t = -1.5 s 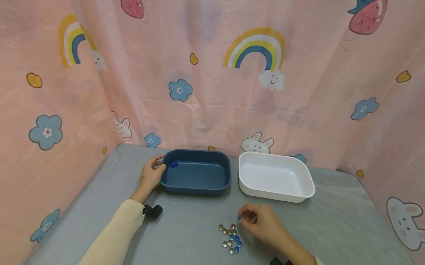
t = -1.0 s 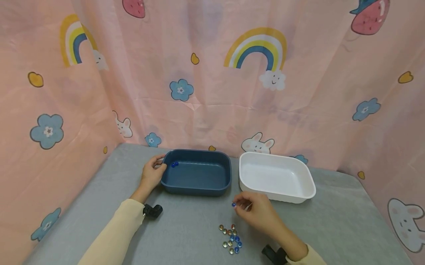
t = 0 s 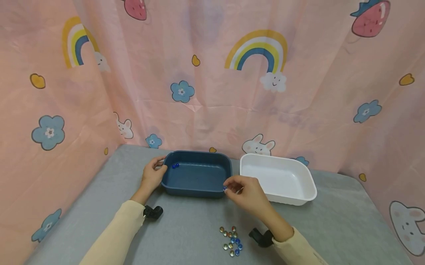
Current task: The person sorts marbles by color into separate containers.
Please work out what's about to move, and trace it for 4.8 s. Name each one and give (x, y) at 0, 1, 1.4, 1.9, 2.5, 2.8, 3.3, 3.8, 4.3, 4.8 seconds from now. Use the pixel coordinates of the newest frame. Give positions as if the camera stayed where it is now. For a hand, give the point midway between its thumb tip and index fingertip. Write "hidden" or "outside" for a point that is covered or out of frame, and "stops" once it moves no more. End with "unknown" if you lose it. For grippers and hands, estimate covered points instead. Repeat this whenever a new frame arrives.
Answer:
blue glass marble: (224, 189) (212, 176) (207, 171) (201, 167) (200, 172) (201, 174) (200, 176) hidden hidden hidden
right hand: (231, 189) (218, 175) (213, 170) (207, 166) (206, 171) (207, 173) (206, 175) (206, 172) (206, 169) (209, 166)

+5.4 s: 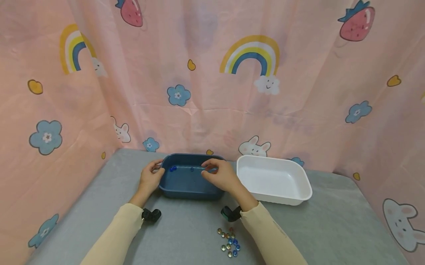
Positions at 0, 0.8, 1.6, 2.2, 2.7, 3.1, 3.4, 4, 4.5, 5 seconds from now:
right hand: (208, 169) (211, 178) (225, 201) (236, 220) (241, 239) (243, 247) stops

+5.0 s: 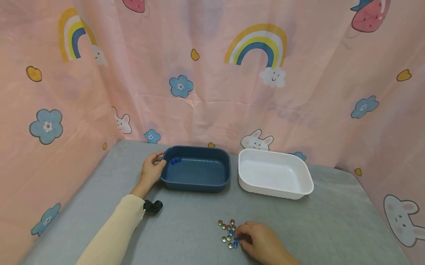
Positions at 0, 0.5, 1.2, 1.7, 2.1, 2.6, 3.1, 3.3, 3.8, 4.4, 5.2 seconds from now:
blue glass marble: (238, 239) (237, 240) (237, 239) (238, 231) (241, 221) (240, 211) (234, 199) (232, 194) (227, 185) (216, 172) (202, 162)
right hand: (243, 239) (243, 240) (242, 239) (244, 229) (246, 221) (245, 211) (240, 198) (238, 194) (233, 185) (221, 173) (208, 162)

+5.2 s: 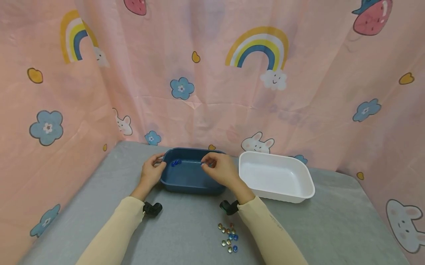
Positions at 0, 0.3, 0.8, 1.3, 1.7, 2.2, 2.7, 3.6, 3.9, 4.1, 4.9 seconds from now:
blue glass marble: (202, 164) (200, 164) (197, 167) (196, 171) (196, 172) (199, 174) (203, 172) (214, 167) stops
right hand: (208, 164) (206, 163) (203, 167) (203, 171) (203, 173) (205, 174) (203, 170) (204, 169) (205, 169) (207, 171) (218, 186)

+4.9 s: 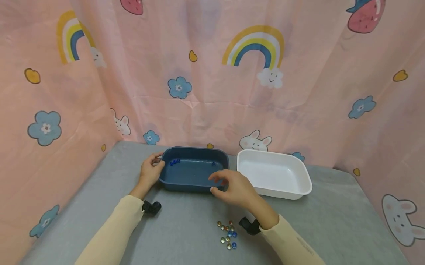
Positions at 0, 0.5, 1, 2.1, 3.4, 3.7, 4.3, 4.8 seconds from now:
blue glass marble: (234, 234) (234, 234) (234, 234) (234, 234) (234, 234) (234, 234) (233, 228) (234, 222)
right hand: (216, 184) (224, 200) (231, 216) (240, 234) (240, 233) (239, 233) (239, 227) (240, 221)

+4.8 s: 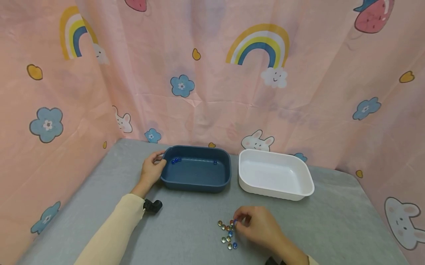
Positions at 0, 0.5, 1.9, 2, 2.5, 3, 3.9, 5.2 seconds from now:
blue glass marble: (235, 222) (237, 213) (232, 192) (231, 191) (226, 181) (221, 173) (199, 167) (196, 173)
right hand: (242, 221) (243, 212) (238, 192) (237, 190) (231, 180) (227, 173) (206, 167) (202, 172)

